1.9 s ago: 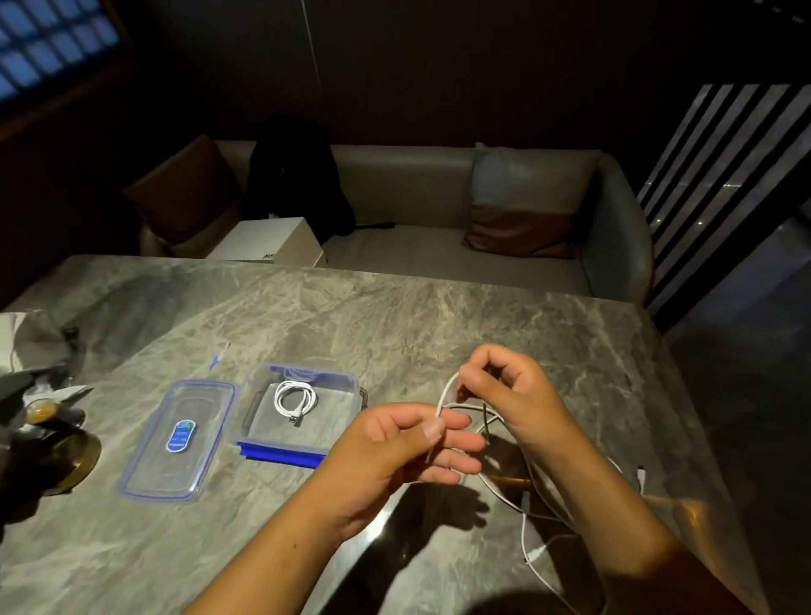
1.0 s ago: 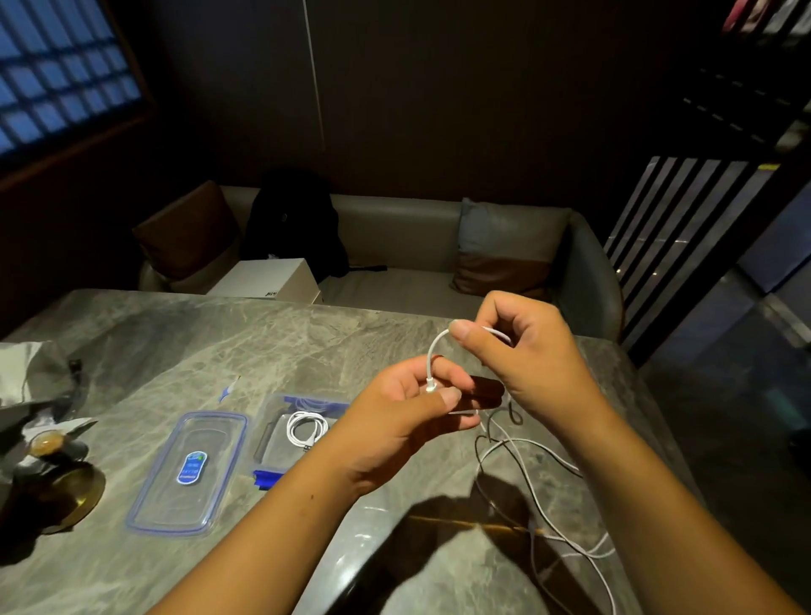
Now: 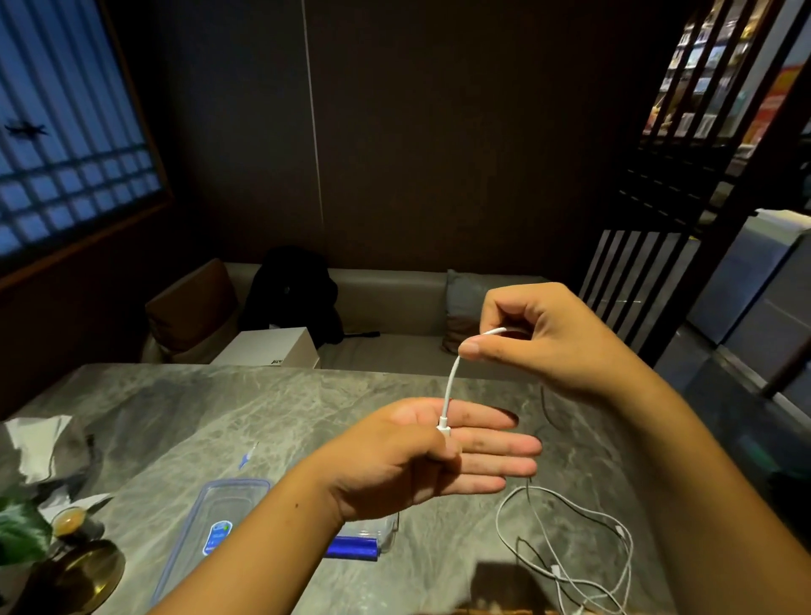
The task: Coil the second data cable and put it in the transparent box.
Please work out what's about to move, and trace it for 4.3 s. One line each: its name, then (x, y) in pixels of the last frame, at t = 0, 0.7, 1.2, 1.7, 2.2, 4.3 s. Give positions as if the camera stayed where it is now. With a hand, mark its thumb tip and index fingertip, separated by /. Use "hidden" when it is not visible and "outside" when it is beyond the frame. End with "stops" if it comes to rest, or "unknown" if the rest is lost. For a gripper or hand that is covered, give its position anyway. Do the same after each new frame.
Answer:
white data cable: (488, 361) (468, 414) (454, 452) (469, 482) (503, 410) (455, 431)
left hand: (457, 451)/(507, 426) (494, 432)/(556, 397) (455, 403)/(492, 362) (451, 424)/(481, 387) (455, 446)/(493, 411) (472, 404)/(507, 380)

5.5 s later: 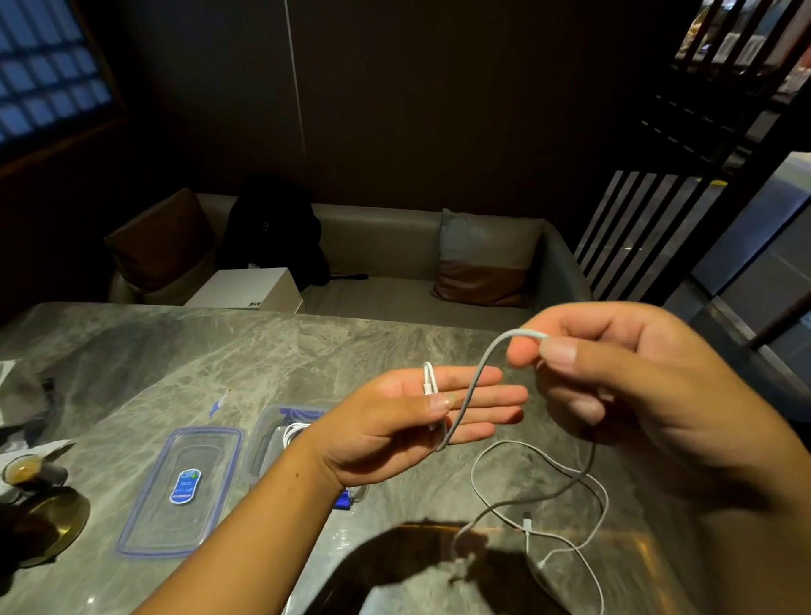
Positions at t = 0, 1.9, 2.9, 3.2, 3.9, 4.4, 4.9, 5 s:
white data cable: (469, 396) (414, 410) (465, 405) (484, 416) (484, 421) (496, 427) (477, 429) (467, 418)
left hand: (460, 400)/(502, 376) (431, 377)/(467, 353) (456, 405)/(483, 391) (479, 431)/(512, 414) (518, 479)/(566, 454) (529, 486)/(582, 457) (514, 452)/(557, 423) (502, 432)/(543, 401)
right hand: (526, 361)/(506, 372) (401, 438)/(396, 469) (533, 359)/(518, 394) (552, 303)/(531, 335) (472, 281)/(460, 322) (479, 306)/(477, 333) (442, 375)/(445, 401) unknown

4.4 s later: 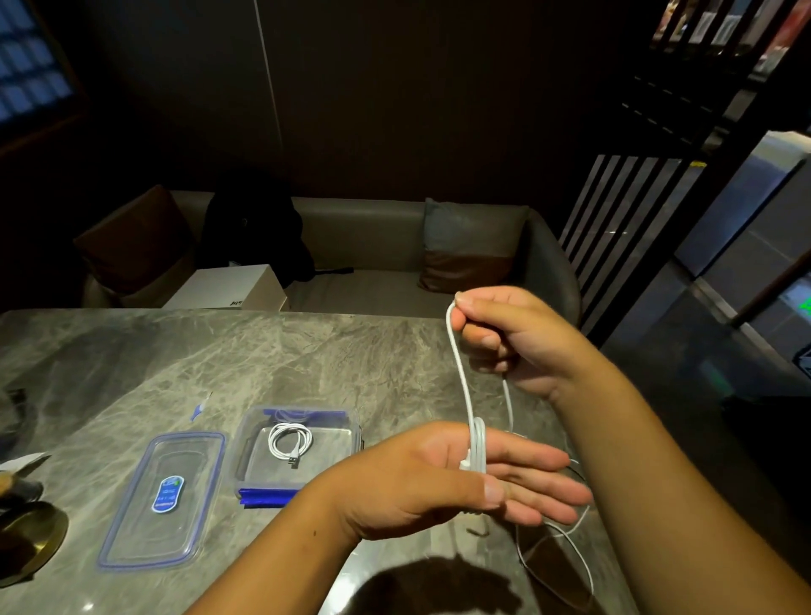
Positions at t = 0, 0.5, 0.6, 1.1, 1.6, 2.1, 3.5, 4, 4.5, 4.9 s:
white data cable: (474, 425) (456, 427) (443, 417) (408, 414) (409, 434) (411, 441) (447, 437) (418, 417) (417, 432) (447, 442)
left hand: (507, 484)/(561, 451) (491, 451)/(535, 418) (478, 431)/(521, 396) (426, 393)/(467, 370) (427, 413)/(466, 389) (432, 437)/(469, 405) (480, 463)/(535, 440) (439, 394)/(489, 372) (436, 409)/(473, 387) (464, 466)/(521, 438)
right hand: (455, 300)/(453, 327) (420, 372)/(423, 399) unknown

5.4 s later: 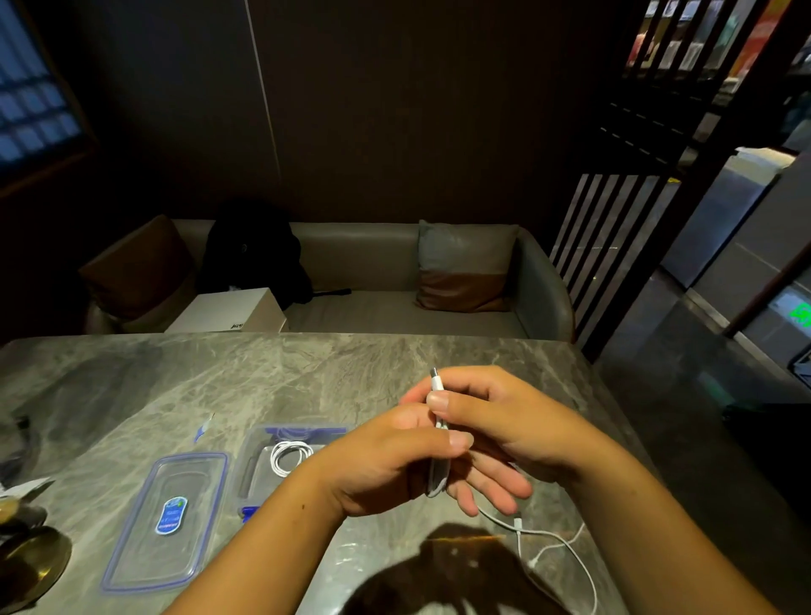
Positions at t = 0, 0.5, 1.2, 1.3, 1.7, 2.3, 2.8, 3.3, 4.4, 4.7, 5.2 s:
white data cable: (438, 437) (437, 463) (435, 449) (433, 449) (438, 448) (415, 469) (407, 460) (410, 468) (402, 468) (399, 470) (400, 475)
left hand: (481, 431)/(514, 420) (469, 450)/(509, 459) (466, 450)/(485, 464) (465, 456)/(483, 471) (456, 449)/(467, 470) (416, 433)/(421, 444) (404, 431)/(417, 433) (396, 444)/(411, 437) (389, 448)/(401, 434) (398, 454)/(402, 431) (391, 460)/(395, 439)
right hand: (426, 394)/(408, 407) (433, 429)/(433, 475) (436, 422)/(441, 454) (436, 422)/(436, 453) (445, 432)/(450, 471) (422, 430)/(427, 451) (432, 422)/(429, 439) (430, 418)/(455, 412) (431, 434)/(433, 443) (415, 421)/(400, 448) (401, 468)/(390, 462)

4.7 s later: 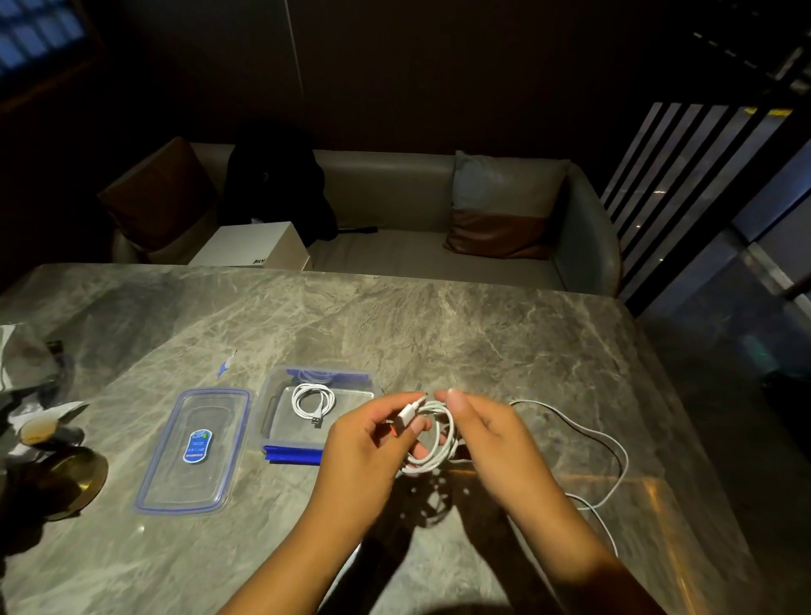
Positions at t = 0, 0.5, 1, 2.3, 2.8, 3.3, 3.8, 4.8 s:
white data cable: (426, 436) (426, 440) (426, 444) (422, 446) (412, 439) (404, 429) (404, 424) (326, 413)
left hand: (425, 419)/(431, 396) (417, 424)/(422, 402) (420, 426)/(415, 415) (409, 441)/(413, 421) (387, 425)/(398, 413) (387, 416)/(391, 398) (382, 413)/(381, 408) (305, 397)/(307, 398)
right hand: (447, 385)/(427, 411) (427, 433)/(416, 425) (439, 443)/(421, 426) (435, 433)/(416, 416) (442, 418)/(425, 428) (425, 423)/(412, 423) (428, 416)/(416, 413) (334, 402)/(335, 401)

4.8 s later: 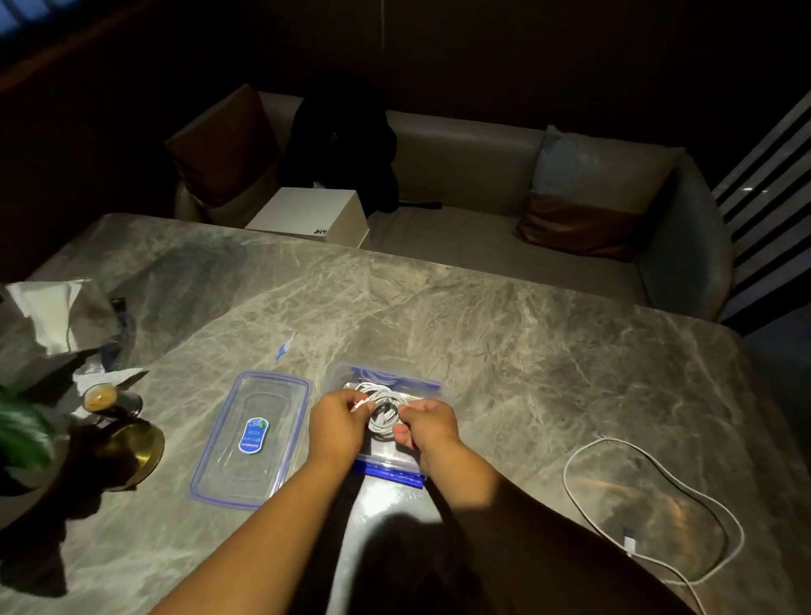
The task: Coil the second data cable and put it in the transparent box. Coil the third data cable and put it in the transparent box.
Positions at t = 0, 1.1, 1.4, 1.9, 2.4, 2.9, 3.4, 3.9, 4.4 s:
white data cable: (653, 520) (653, 520) (653, 520) (653, 520) (653, 520) (653, 520) (653, 520) (650, 542) (640, 526)
left hand: (372, 404)/(375, 406) (373, 402)/(357, 400) (373, 404)/(362, 405) (387, 406)/(379, 398) (429, 447)/(422, 408) (528, 463)/(520, 424) (638, 549)/(624, 515) (653, 576)/(644, 567) (635, 575)/(622, 588)
right hand: (401, 413)/(403, 412) (399, 403)/(406, 409) (385, 403)/(403, 408) (405, 418)/(429, 393) (469, 454)/(482, 412) (554, 474)/(565, 431) (704, 579)/(702, 545) (713, 603)/(711, 580) outside

